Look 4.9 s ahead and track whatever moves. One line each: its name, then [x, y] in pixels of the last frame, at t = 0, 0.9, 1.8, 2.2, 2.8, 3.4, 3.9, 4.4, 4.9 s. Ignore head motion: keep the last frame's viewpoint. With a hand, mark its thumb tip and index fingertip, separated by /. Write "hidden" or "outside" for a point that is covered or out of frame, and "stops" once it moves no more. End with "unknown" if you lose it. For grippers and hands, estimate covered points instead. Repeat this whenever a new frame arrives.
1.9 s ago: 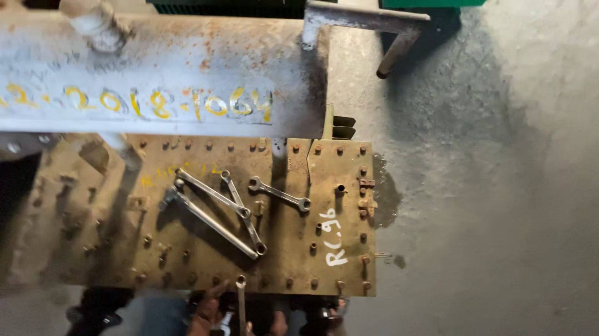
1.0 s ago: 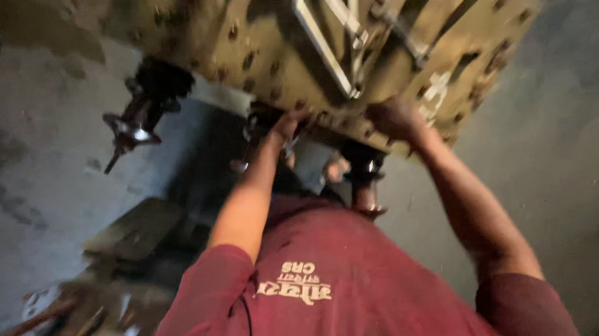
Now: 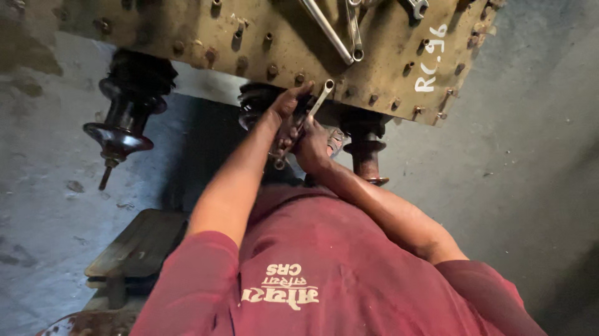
long double ring spanner: [305, 123] [356, 107] [312, 124] [359, 103] [336, 122] [332, 123] [361, 103] [308, 124] [365, 82]
left hand: [313, 78]/[323, 96] [314, 71]/[321, 84] [310, 75]/[319, 89] [311, 72]/[319, 87] [312, 76]/[320, 92] [311, 73]/[321, 87] [310, 78]/[320, 88] [311, 75]/[321, 93] [312, 74]/[320, 88]
right hand: [308, 114]/[298, 123] [342, 117]/[349, 121] [308, 115]/[299, 122] [351, 134]/[360, 123] [339, 123]/[335, 137] [326, 126]/[324, 130] [362, 102]/[362, 107] [308, 121]/[297, 129] [375, 88]/[383, 93]

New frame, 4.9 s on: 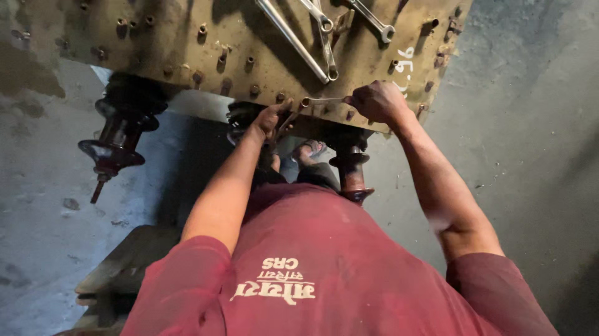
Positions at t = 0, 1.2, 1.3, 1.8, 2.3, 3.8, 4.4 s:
long double ring spanner: [343, 101] [331, 125] [342, 102] [322, 118] [294, 129] [300, 130] [303, 131]
left hand: [293, 93]/[302, 106] [292, 89]/[301, 103] [292, 88]/[300, 101] [290, 86]/[300, 94] stops
right hand: [352, 106]/[361, 110] [321, 123]/[325, 126] [339, 105]/[348, 110] [323, 118]/[323, 134] [289, 121]/[277, 137] [295, 123]/[286, 135] [300, 123]/[295, 129]

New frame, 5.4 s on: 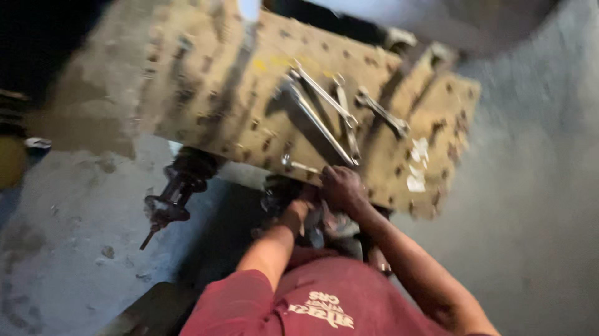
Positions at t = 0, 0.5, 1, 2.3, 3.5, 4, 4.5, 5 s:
long double ring spanner: [316, 172] [298, 165] [299, 166] [302, 167] [297, 167] stops
open-ended spanner: [322, 197] [329, 197] [334, 197] [334, 200] [332, 204] stops
left hand: [333, 190]/[338, 178] [336, 169]/[340, 159] [335, 168]/[339, 158] [336, 165]/[342, 158] [326, 170]/[339, 173] [327, 172]/[339, 177] [329, 174]/[339, 179] [331, 177]/[340, 182]
right hand: [323, 184]/[328, 180] [305, 169]/[307, 164] stops

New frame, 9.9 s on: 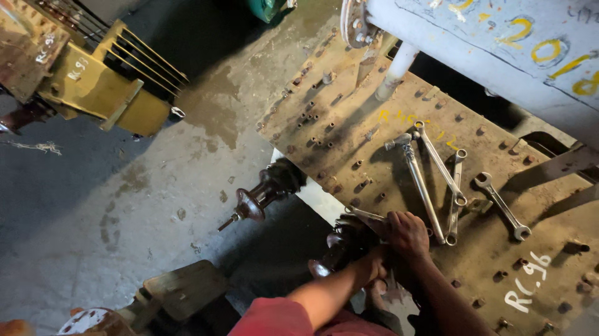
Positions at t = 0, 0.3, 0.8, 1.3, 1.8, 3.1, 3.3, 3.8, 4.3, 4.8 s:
long double ring spanner: [384, 219] [413, 250] [471, 311] [413, 305] [397, 289] [395, 271] [395, 272] [400, 276] [404, 278] [408, 281]
open-ended spanner: [390, 274] [397, 258] [410, 228] [391, 270] [387, 283] hidden hidden hidden [373, 304] [389, 296]
left hand: [405, 246]/[406, 248] [388, 251]/[386, 251] [409, 230]/[407, 226] [406, 272]/[397, 274] [409, 273]/[407, 286] [426, 245]/[424, 250] [420, 245]/[414, 252] [412, 245]/[413, 248] [393, 290]/[393, 292] [413, 253]/[414, 255]
right hand: [385, 226]/[391, 219] [386, 229]/[391, 229] [466, 313]/[452, 313] [415, 304]/[404, 301] [401, 286]/[391, 284] [402, 265]/[386, 282] [404, 267]/[386, 283] [405, 273]/[393, 291] [410, 277]/[393, 294] [413, 279]/[398, 298]

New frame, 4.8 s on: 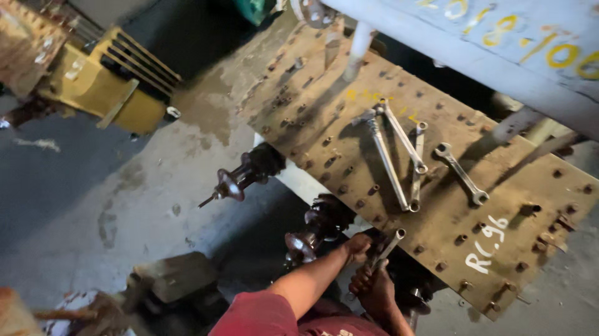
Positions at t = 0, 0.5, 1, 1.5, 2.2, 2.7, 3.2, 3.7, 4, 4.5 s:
long double ring spanner: [380, 259] [381, 261] [382, 260] [382, 262] [380, 262] [379, 263] [380, 262] [376, 265] [371, 276] [375, 278]
open-ended spanner: [366, 277] [381, 268] [397, 259] [400, 260] [398, 263] [394, 264] [395, 265] hidden hidden hidden
left hand: [388, 234]/[390, 237] [395, 243]/[397, 248] [399, 241]/[401, 246] [401, 241]/[403, 247] [395, 246]/[397, 254] [396, 243]/[396, 251] [395, 242]/[395, 251] [399, 240]/[396, 249] [392, 252]/[387, 260] [388, 237]/[392, 240]
right hand: [386, 258]/[370, 275] [386, 259]/[370, 275] [384, 259]/[371, 276] [388, 260]/[371, 277] [387, 261]/[368, 276] [384, 264]/[367, 277] [384, 263]/[367, 277] [380, 264]/[367, 282] [373, 277]/[361, 293] [375, 275]/[363, 288]

